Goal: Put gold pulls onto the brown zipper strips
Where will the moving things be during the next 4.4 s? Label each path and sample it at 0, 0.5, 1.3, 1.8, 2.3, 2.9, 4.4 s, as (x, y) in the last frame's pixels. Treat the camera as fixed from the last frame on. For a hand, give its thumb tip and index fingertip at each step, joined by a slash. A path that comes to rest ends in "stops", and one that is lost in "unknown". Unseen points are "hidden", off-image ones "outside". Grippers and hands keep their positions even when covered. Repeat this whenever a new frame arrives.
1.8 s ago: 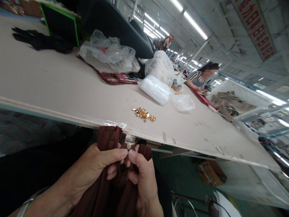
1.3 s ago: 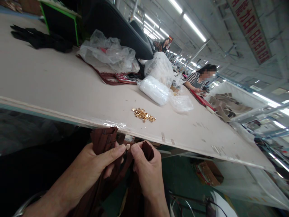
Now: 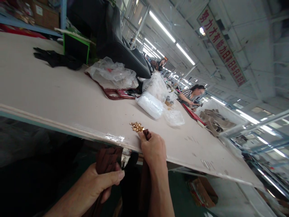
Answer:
bundle of brown zipper strips: (105, 175) (99, 176) (98, 180) (100, 181) (101, 182) (101, 183) (99, 184)
bundle of brown zipper strips: (146, 158) (144, 154) (137, 187) (139, 182) (143, 180) (137, 184) (138, 187)
left hand: (126, 167)/(118, 178) (121, 165)/(117, 178) (122, 168)/(120, 171) (122, 165)/(120, 169) (124, 176)/(119, 173) (124, 167)/(119, 179) (125, 175)/(119, 175)
right hand: (142, 132)/(143, 141) (137, 138)/(139, 139) (126, 179)/(120, 174) (126, 170)/(123, 169) (127, 168)/(127, 169) (125, 172)/(120, 165) (126, 176)/(122, 178)

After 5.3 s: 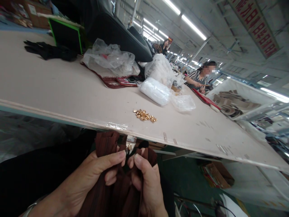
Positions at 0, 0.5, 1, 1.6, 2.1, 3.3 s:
bundle of brown zipper strips: (104, 166) hidden hidden (104, 161) (110, 157) (104, 161)
bundle of brown zipper strips: (145, 166) (142, 163) (141, 162) (139, 157) (137, 151) (140, 119)
right hand: (136, 155)/(132, 164) (132, 152)/(132, 162) (131, 149)/(132, 158) (136, 135)/(135, 143) (129, 137)/(125, 142) (132, 114)/(136, 119)

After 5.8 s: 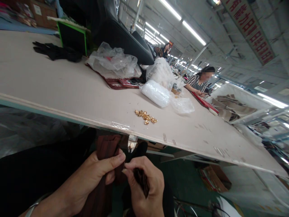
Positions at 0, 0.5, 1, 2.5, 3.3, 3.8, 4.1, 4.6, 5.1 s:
bundle of brown zipper strips: (104, 166) (103, 164) (106, 161) (105, 160) (108, 158) (104, 156) (103, 156) (102, 157) hidden
bundle of brown zipper strips: (141, 180) (146, 166) (144, 163) (144, 142) (154, 147) (152, 144) (154, 143) (150, 145) (141, 166)
left hand: (126, 152)/(122, 160) (124, 152)/(119, 165) (128, 150)/(123, 162) (128, 140)/(119, 160) (129, 148)/(124, 160) (125, 145)/(122, 156) (125, 146)/(120, 157) (124, 144)/(120, 153) unknown
right hand: (127, 169)/(124, 170) (134, 156)/(129, 164) (134, 152)/(133, 162) (139, 127)/(140, 136) (149, 123)/(149, 127) (146, 123)/(148, 127) (149, 121)/(151, 126) (145, 124)/(144, 124) (136, 157)/(126, 153)

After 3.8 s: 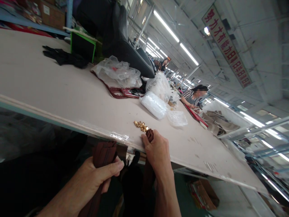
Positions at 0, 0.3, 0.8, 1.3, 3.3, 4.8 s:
bundle of brown zipper strips: (101, 169) (101, 169) (100, 169) hidden (102, 177) (105, 172)
bundle of brown zipper strips: (149, 157) (150, 156) (147, 158) (139, 181) (141, 185) (141, 176)
right hand: (145, 135)/(146, 139) (148, 133)/(148, 138) (144, 136)/(143, 136) (134, 171)/(125, 166) (128, 174)/(126, 175) (132, 163)/(132, 172)

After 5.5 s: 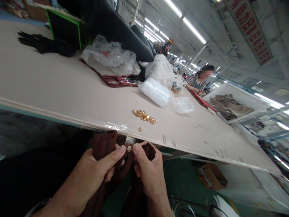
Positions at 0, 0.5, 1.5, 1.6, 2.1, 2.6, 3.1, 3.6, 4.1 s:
bundle of brown zipper strips: (101, 163) (102, 162) (101, 163) (101, 164) (102, 163) (101, 166) (106, 165) (104, 167) (103, 170)
bundle of brown zipper strips: (144, 165) (143, 163) (142, 164) (142, 164) (144, 162) (142, 154) (141, 159) (149, 147) (150, 151)
left hand: (125, 147)/(116, 164) (126, 150)/(119, 159) (124, 151)/(117, 163) (125, 150)/(118, 163) (126, 148)/(118, 167) (125, 147)/(113, 174) (132, 151)/(118, 170) (127, 159)/(125, 160) (125, 160)/(125, 162)
right hand: (135, 143)/(134, 155) (129, 149)/(135, 157) (130, 156)/(135, 160) (130, 154)/(135, 159) (132, 145)/(133, 154) (138, 130)/(139, 142) (128, 138)/(125, 148) (138, 127)/(142, 132) (141, 132)/(142, 137)

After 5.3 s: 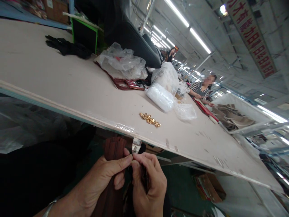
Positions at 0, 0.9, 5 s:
bundle of brown zipper strips: (111, 168) (116, 162) (112, 161)
bundle of brown zipper strips: (145, 178) (134, 179) (147, 167)
gold zipper pull: (133, 154) (136, 149) (136, 149)
left hand: (134, 156)/(125, 172) (133, 171)/(133, 166) (134, 152)/(126, 163)
right hand: (138, 165)/(131, 157) (114, 175)/(122, 159) (138, 154)/(136, 165)

